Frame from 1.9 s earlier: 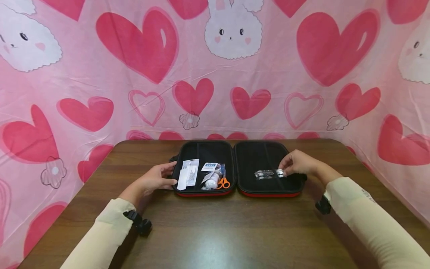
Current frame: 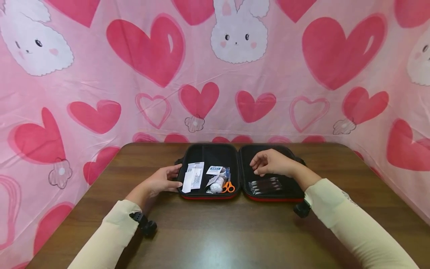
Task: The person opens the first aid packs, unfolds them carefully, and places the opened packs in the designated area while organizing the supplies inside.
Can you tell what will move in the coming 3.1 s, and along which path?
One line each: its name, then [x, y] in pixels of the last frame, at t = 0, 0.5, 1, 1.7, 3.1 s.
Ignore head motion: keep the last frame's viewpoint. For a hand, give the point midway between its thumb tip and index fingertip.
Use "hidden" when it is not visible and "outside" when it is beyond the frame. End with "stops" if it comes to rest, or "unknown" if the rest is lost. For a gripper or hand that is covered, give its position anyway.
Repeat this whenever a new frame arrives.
wrapped white gauze roll: [217, 185] [217, 185] [217, 184] [221, 182] [260, 157]
right hand: [254, 171] [234, 176] [222, 183] [222, 182] [262, 157]

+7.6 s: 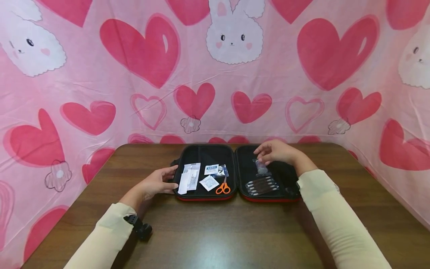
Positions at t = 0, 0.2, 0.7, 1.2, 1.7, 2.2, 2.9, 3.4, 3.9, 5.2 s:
white wipe packet with blue label: [212, 170] [212, 170] [212, 170] [212, 170] [211, 169] [213, 167] [222, 158] [239, 153] [262, 155] [276, 157]
right hand: [259, 158] [247, 159] [227, 162] [217, 164] [214, 167] [215, 166] [224, 156] [242, 150] [264, 150] [282, 154]

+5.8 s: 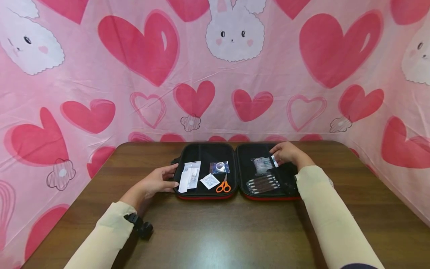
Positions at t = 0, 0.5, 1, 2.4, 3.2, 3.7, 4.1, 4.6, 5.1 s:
small square white sachet: [210, 181] [210, 181] [210, 181] [210, 181] [210, 181] [210, 183] [212, 185] [218, 176] [232, 162]
right hand: [274, 156] [273, 156] [273, 158] [229, 161] [209, 178] [211, 183] [214, 184] [221, 172] [237, 159]

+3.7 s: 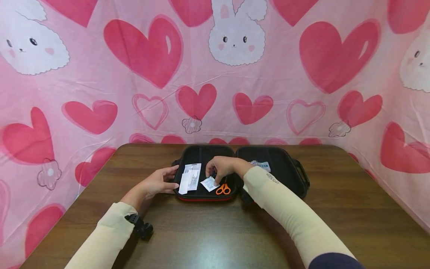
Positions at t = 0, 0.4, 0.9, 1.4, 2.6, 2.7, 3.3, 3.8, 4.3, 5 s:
small square white sachet: [210, 184] [213, 186] [219, 177] [233, 164] [286, 155] [286, 155] [278, 156] [276, 161] [264, 167] [263, 167]
right hand: [211, 184] [214, 185] [221, 173] [237, 161] [295, 156] [295, 156] [286, 158] [281, 161] [272, 163] [273, 164]

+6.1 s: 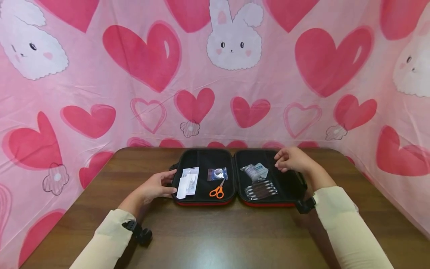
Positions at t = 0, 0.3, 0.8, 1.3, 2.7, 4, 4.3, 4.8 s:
white wrapped adhesive bandage strip: [182, 188] [182, 188] [182, 188] [182, 188] [182, 189] [189, 172] [188, 159] [185, 177]
left hand: [176, 182] [176, 184] [174, 183] [174, 180] [188, 183] [183, 167] [182, 157] [177, 171]
right hand: [277, 164] [283, 168] [293, 175] [298, 180] stops

